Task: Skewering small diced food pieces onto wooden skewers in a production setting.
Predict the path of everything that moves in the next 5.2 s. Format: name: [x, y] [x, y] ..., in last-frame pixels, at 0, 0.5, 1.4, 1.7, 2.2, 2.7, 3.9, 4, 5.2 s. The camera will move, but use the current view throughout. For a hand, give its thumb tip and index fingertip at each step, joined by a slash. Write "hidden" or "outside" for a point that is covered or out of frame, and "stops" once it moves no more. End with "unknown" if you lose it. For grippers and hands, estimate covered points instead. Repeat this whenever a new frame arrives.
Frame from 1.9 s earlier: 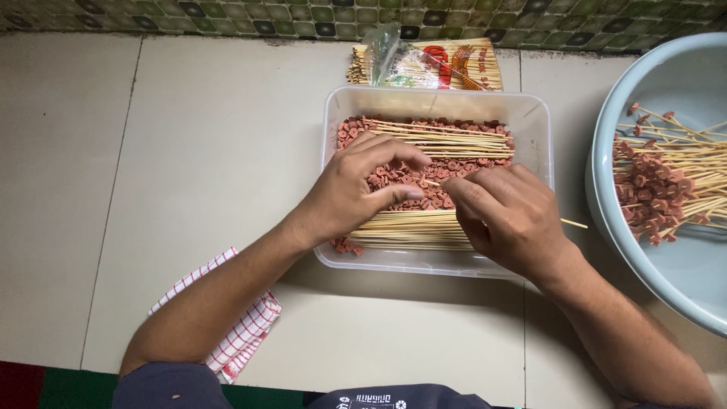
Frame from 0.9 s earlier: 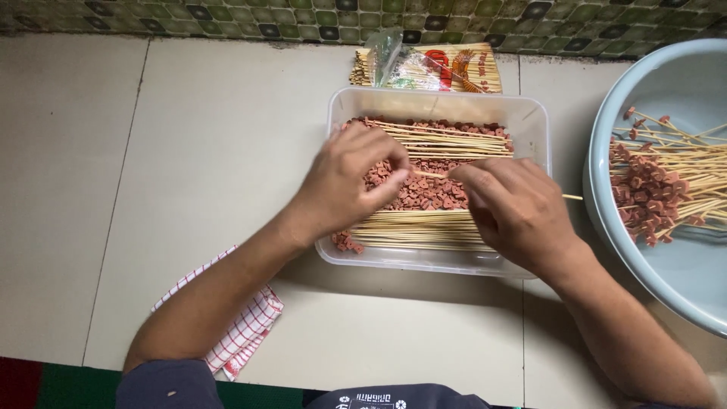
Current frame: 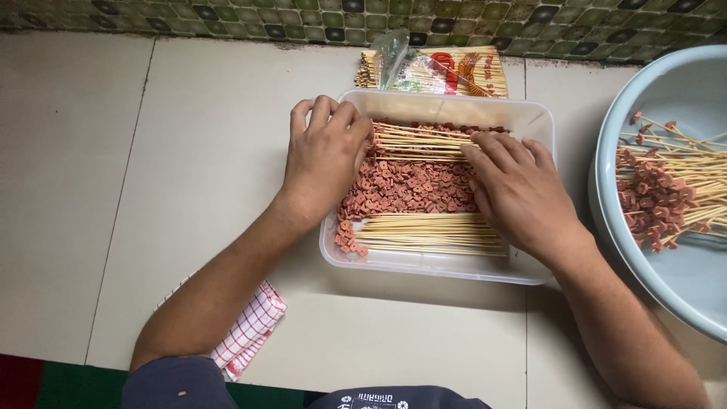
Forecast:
left hand: [364, 141]/[363, 128] [352, 148]/[358, 135] [396, 157]/[400, 145] [424, 212]/[424, 202] [412, 238]/[415, 228] [407, 240]/[409, 222] [401, 247]/[410, 216] [402, 247]/[408, 215] [396, 221]/[398, 208]
right hand: [476, 183]/[470, 141] [474, 188]/[471, 147] [476, 191]/[467, 159] [468, 214]/[463, 216] [468, 225]/[460, 224] [464, 230]/[458, 228] [461, 232]/[453, 220] [464, 230]/[456, 221] [468, 228]/[457, 214]

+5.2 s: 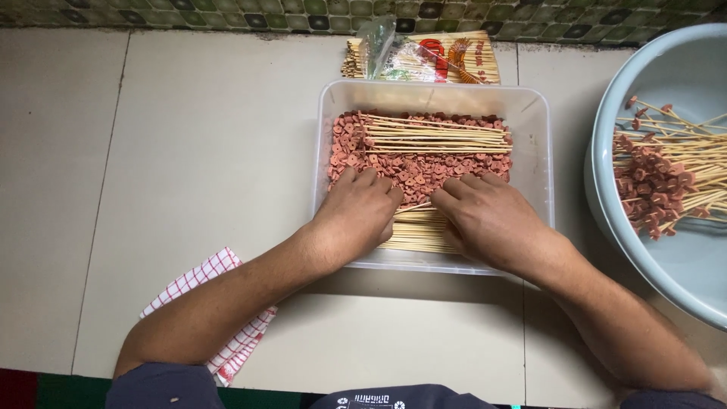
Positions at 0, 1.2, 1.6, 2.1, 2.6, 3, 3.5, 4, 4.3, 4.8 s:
thin wooden skewer: hidden [501, 203] [500, 200] [497, 196] [499, 193] [499, 192] [502, 194] [501, 193] [499, 193] [438, 131]
small pink food slice: hidden hidden hidden [406, 164] [407, 164] [408, 164] [413, 172] [412, 166] [410, 171] [366, 120]
left hand: [385, 216]/[388, 202] [365, 181]/[371, 169] [366, 179]/[373, 168] [400, 167]/[412, 153] [403, 169]/[413, 155] [407, 172]/[417, 158] [408, 177]/[420, 164] [408, 174]/[412, 154] [404, 176]/[404, 167] [356, 124]/[357, 125]
right hand: [458, 220]/[447, 207] [446, 192]/[441, 191] [447, 186]/[442, 187] [454, 180]/[443, 171] [456, 176]/[444, 171] [455, 178]/[444, 172] [455, 180]/[443, 178] [456, 178]/[442, 173] [454, 179]/[440, 174] [502, 154]/[491, 143]

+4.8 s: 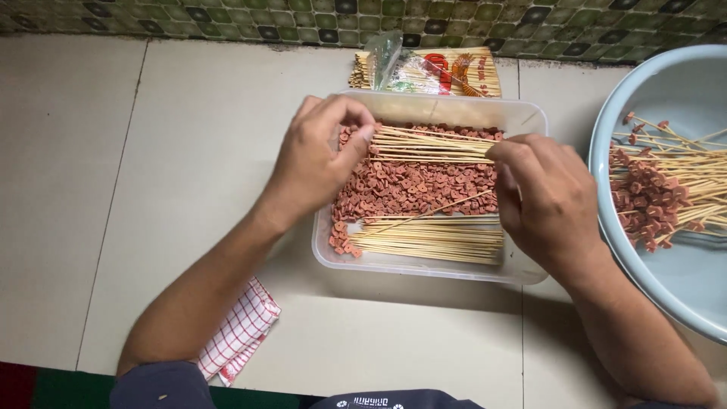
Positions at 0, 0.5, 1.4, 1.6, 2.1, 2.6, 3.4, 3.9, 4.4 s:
left hand: [367, 130]/[367, 131] [355, 134]/[357, 133] [348, 140]/[352, 135] [349, 141]/[352, 137] [354, 137]/[362, 123] [403, 218]/[403, 196] [389, 225]/[395, 210] [387, 218]/[396, 212] [389, 230]/[394, 212]
right hand: [508, 164]/[498, 152] [477, 164]/[463, 146] [469, 178]/[455, 149] [467, 181]/[455, 150] [470, 172]/[464, 140] [446, 211]/[445, 209] [460, 217]/[450, 213] [458, 228]/[451, 220] [454, 226]/[452, 219]

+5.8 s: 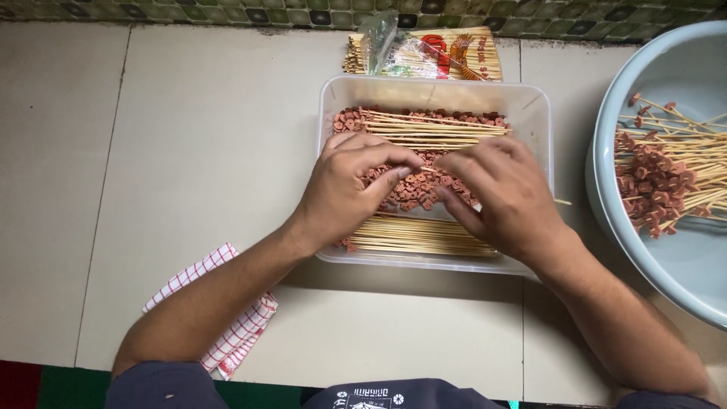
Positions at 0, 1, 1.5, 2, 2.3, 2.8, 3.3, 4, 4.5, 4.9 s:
thin wooden skewer: [491, 185] [513, 182] [515, 180] [508, 182] [506, 181] [506, 181] [506, 182] [504, 181] [452, 153] [430, 133]
small pink food slice: hidden hidden hidden [410, 161] [413, 163] [414, 164] [417, 170] [413, 168] [378, 137] hidden
left hand: [396, 169]/[416, 160] [366, 189]/[377, 182] [377, 187]/[388, 175] [403, 168]/[402, 162] [408, 171]/[405, 163] [413, 175]/[422, 153] [417, 182]/[423, 160] [410, 174]/[410, 164] [373, 139]/[373, 131] [348, 120]/[347, 116]
right hand: [443, 181]/[442, 160] [460, 177]/[455, 170] [462, 175]/[457, 169] [463, 167]/[456, 168] [462, 168]/[457, 166] [462, 169]/[456, 167] [457, 171]/[451, 170] [456, 171]/[450, 169] [477, 158]/[462, 149] [478, 150]/[467, 136]

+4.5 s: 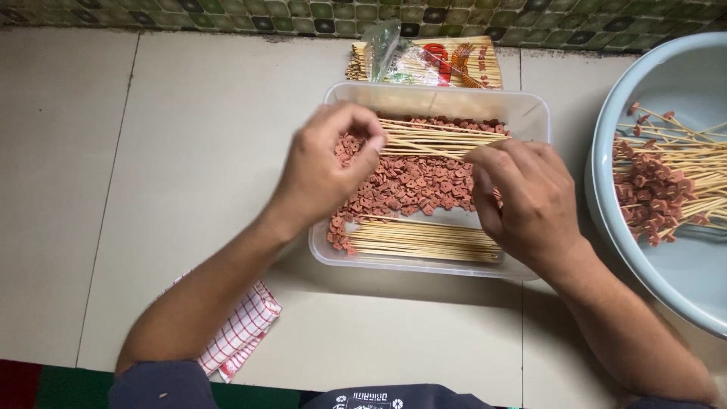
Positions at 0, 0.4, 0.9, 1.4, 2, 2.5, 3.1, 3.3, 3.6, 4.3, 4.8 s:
thin wooden skewer: [457, 156] [435, 136] [432, 136] hidden hidden hidden hidden hidden hidden hidden hidden
left hand: [379, 141]/[379, 133] [353, 122]/[353, 118] [349, 129]/[350, 126] [344, 129]/[353, 125] [345, 126]/[355, 118] [411, 187]/[416, 167] [393, 223]/[400, 204] [389, 226]/[395, 207] [385, 225]/[387, 209] [407, 184]/[406, 171] [387, 187]/[395, 165]
right hand: [481, 162]/[466, 153] [482, 154]/[472, 140] [471, 168]/[463, 137] [469, 175]/[465, 138] [464, 172]/[462, 139] [448, 191]/[438, 166] [444, 226]/[440, 222] [447, 228]/[443, 222] [447, 230]/[445, 223] [459, 183]/[450, 176] [454, 183]/[444, 177]

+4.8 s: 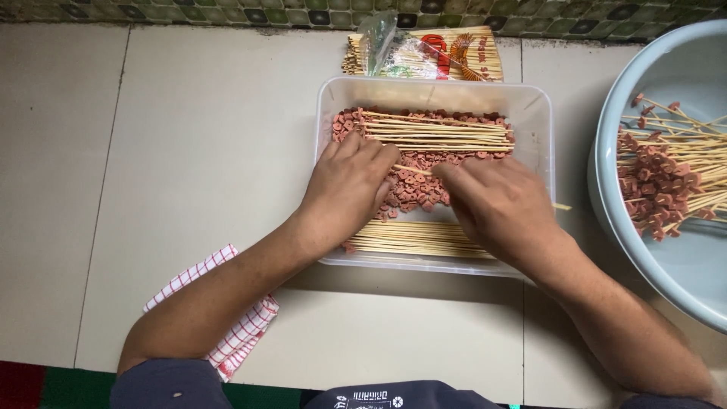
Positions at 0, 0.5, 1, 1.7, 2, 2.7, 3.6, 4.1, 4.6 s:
thin wooden skewer: [482, 186] [495, 175] stops
small pink food slice: hidden hidden hidden [407, 177] [402, 153] [400, 151] [397, 144] stops
left hand: [385, 183]/[393, 161] [388, 209]/[413, 198] [397, 209]/[400, 197] [403, 184]/[409, 173] [398, 159]/[412, 142] [406, 162]/[413, 143] [396, 150]/[406, 130] [402, 154]/[412, 132] [402, 157]/[402, 136]
right hand: [452, 178]/[442, 172] [467, 170]/[461, 165] [464, 171]/[459, 166] [466, 169]/[457, 162] stops

